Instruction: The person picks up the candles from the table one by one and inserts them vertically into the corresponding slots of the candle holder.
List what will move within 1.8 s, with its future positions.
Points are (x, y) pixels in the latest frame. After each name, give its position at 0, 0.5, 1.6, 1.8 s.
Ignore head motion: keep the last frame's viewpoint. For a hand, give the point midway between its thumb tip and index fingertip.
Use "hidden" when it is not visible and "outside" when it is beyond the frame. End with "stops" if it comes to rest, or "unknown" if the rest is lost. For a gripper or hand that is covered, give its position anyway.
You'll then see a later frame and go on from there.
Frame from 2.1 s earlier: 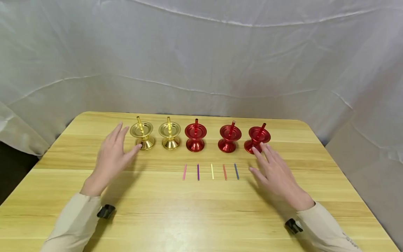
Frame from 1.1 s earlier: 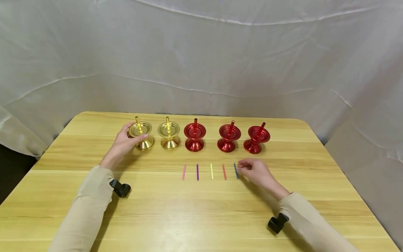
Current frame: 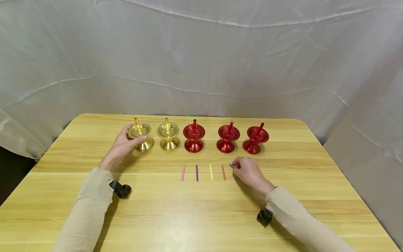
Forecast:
blue candle: (233, 167) (227, 163) (189, 127) (177, 121)
right hand: (235, 167) (227, 158) (189, 125) (177, 117)

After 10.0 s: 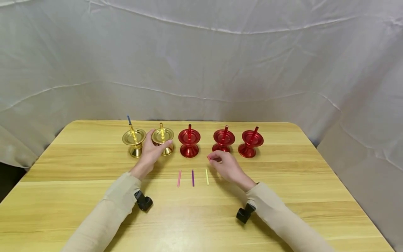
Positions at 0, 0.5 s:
coral red candle: (210, 161) (195, 147)
right hand: (210, 159) (195, 144)

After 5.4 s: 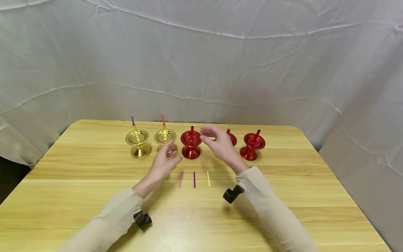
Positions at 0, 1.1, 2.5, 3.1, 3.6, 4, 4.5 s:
yellow candle: (208, 178) (208, 178) (210, 174) (206, 154) (204, 133) (198, 123) (194, 119)
left hand: (179, 147) (190, 139) stops
right hand: (202, 133) (214, 171) (211, 174) (207, 153) (203, 132) (199, 122) (195, 117)

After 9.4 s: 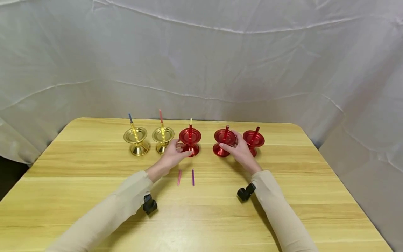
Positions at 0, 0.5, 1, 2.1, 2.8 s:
pink candle: (179, 177) (179, 177) (180, 178) (203, 145) (224, 122)
left hand: (188, 146) (180, 167) (183, 175) (206, 142) (225, 121)

